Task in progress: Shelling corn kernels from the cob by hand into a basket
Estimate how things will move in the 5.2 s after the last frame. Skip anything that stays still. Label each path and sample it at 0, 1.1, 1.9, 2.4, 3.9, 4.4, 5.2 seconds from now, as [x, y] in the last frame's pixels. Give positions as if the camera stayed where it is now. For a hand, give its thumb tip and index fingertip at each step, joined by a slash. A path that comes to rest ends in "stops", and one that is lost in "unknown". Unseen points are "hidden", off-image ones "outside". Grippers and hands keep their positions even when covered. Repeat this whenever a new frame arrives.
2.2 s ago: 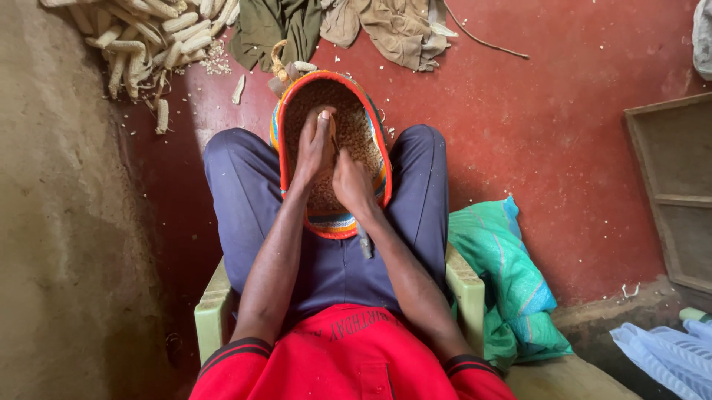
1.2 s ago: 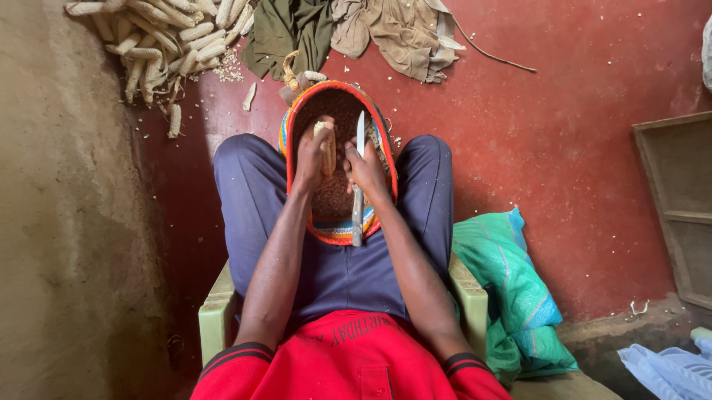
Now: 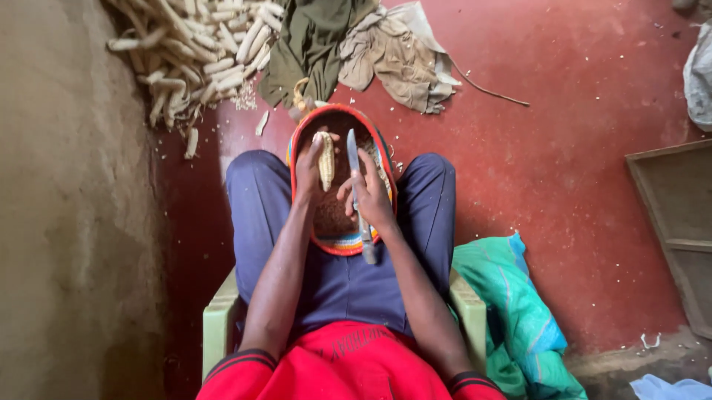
knife with grey handle: [359, 197] [339, 187] [350, 217] [343, 200] [366, 214] [344, 184] [363, 205]
left hand: [318, 139]/[325, 132] [326, 140]/[326, 150] [321, 132]/[330, 146] [330, 137]/[331, 150] [331, 142]/[340, 147] [337, 140]/[331, 150] [333, 141]/[337, 139]
right hand: [355, 173]/[352, 157] [339, 191]/[341, 183] [338, 197]/[338, 201] [346, 205]/[346, 192] [343, 190]/[340, 199] [347, 191]/[347, 173] [342, 181]/[346, 187]

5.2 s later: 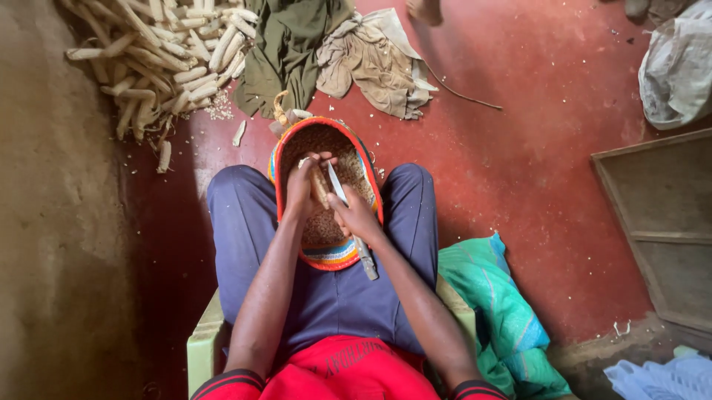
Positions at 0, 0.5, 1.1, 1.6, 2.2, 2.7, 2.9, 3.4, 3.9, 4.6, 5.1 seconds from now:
right hand: [328, 196]/[332, 202] [327, 189]/[331, 187] [336, 188]/[336, 189] stops

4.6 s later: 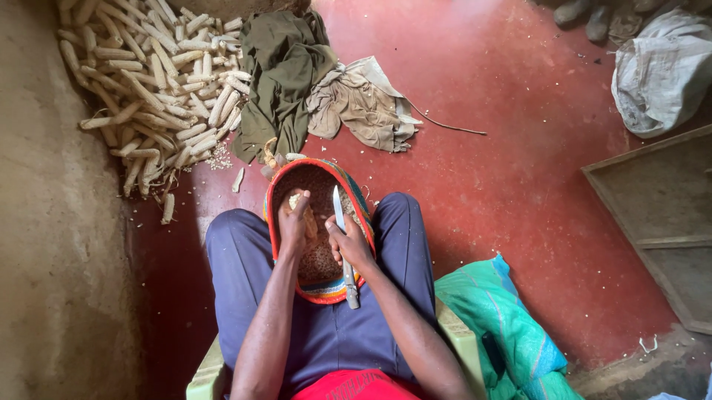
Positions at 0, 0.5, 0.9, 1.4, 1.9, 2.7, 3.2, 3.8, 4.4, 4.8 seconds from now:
pale corn cob: [306, 217] [307, 213] [307, 204] [309, 203] [306, 199] [300, 213] [311, 203] [309, 208] [316, 212] [316, 219]
knife with grey handle: [345, 247] [344, 244] [341, 234] [341, 229] [341, 226] [337, 230] hidden hidden [328, 262] [328, 262]
left hand: [308, 192]/[304, 193] [315, 193]/[306, 187] [313, 194]/[313, 192] [322, 198]/[314, 198] [322, 197]/[314, 196] [298, 189]/[303, 207] [322, 191]/[324, 193] [302, 184]/[321, 191] [308, 190]/[319, 190] [307, 191]/[325, 201]
right hand: [327, 223]/[327, 223] [326, 222]/[328, 222] [322, 214]/[323, 214] [324, 207]/[325, 206] [325, 206]/[325, 205] [321, 219]/[331, 209] [306, 216]/[317, 206] [312, 215]/[315, 211] [327, 207]/[320, 214] [318, 210]/[314, 213]

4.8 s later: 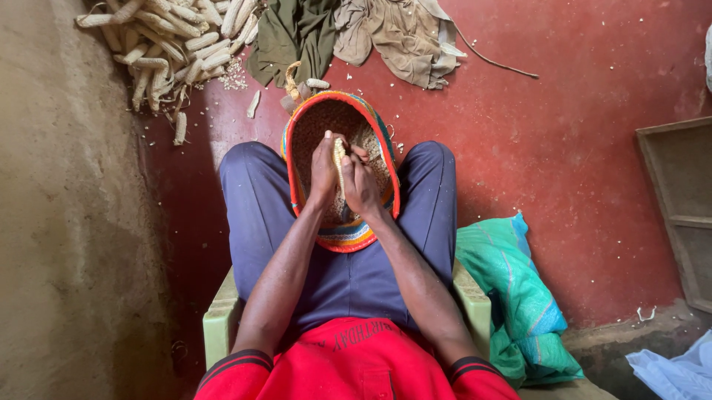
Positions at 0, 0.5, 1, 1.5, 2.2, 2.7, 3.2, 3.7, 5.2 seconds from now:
left hand: [333, 134]/[352, 148] [345, 137]/[362, 149] [346, 143]/[363, 146] [349, 148]/[361, 149] [342, 148]/[355, 144] [337, 150]/[350, 147] [344, 139]/[357, 152] [341, 135]/[355, 152] [313, 130]/[322, 145]
right hand: [343, 157]/[338, 159] [344, 155]/[343, 150] [346, 153]/[347, 145] [352, 152]/[343, 150] [343, 148]/[338, 142] [343, 149]/[337, 144] [345, 151]/[338, 147] [343, 151]/[336, 148] [342, 162]/[333, 179]

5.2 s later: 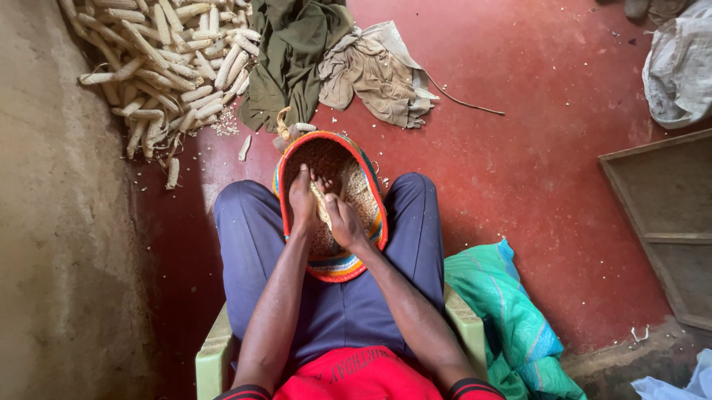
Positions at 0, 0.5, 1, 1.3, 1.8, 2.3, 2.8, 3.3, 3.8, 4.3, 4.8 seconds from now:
pale corn cob: [322, 204] [326, 206] [316, 202] [321, 196] [324, 205] [318, 220] [319, 210] [328, 200] [327, 200] [331, 203] [325, 201]
left hand: [302, 167]/[311, 179] [311, 165]/[315, 177] [300, 166]/[306, 176] [312, 163]/[319, 175] [316, 165]/[331, 183] [318, 168]/[329, 193] [313, 170]/[331, 177] [319, 177]/[330, 163] [316, 174]/[331, 180] [319, 176]/[333, 181] [312, 174]/[325, 182]
right hand: [331, 193]/[322, 211] [330, 192]/[319, 199] [328, 199]/[324, 210] [320, 199]/[327, 196] [317, 196]/[320, 191] [307, 208]/[302, 202] [311, 180]/[305, 180] [331, 179]/[322, 180] [335, 182]/[324, 183] [340, 181]/[328, 182] [326, 178]/[317, 173]

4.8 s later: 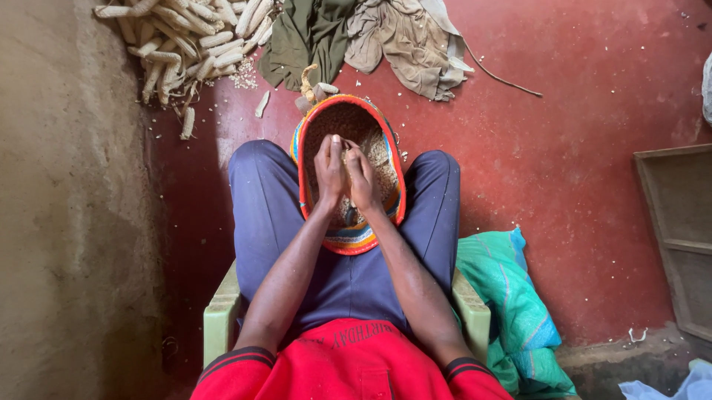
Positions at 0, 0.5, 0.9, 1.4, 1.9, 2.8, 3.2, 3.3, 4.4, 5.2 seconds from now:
left hand: [335, 140]/[347, 150] [329, 133]/[347, 153] [318, 129]/[340, 152] [331, 129]/[345, 152] [322, 126]/[334, 144] [334, 129]/[349, 144] [340, 133]/[359, 138] [339, 133]/[362, 139] [333, 135]/[358, 150] [327, 134]/[339, 141]
right hand: [349, 146]/[340, 139] [345, 160]/[341, 169] [346, 163]/[343, 176] [349, 161]/[348, 185] [350, 161]/[343, 179] [351, 155]/[340, 168] [356, 153]/[346, 175] [354, 154]/[345, 171] [352, 156]/[344, 163] [336, 166]/[336, 170]

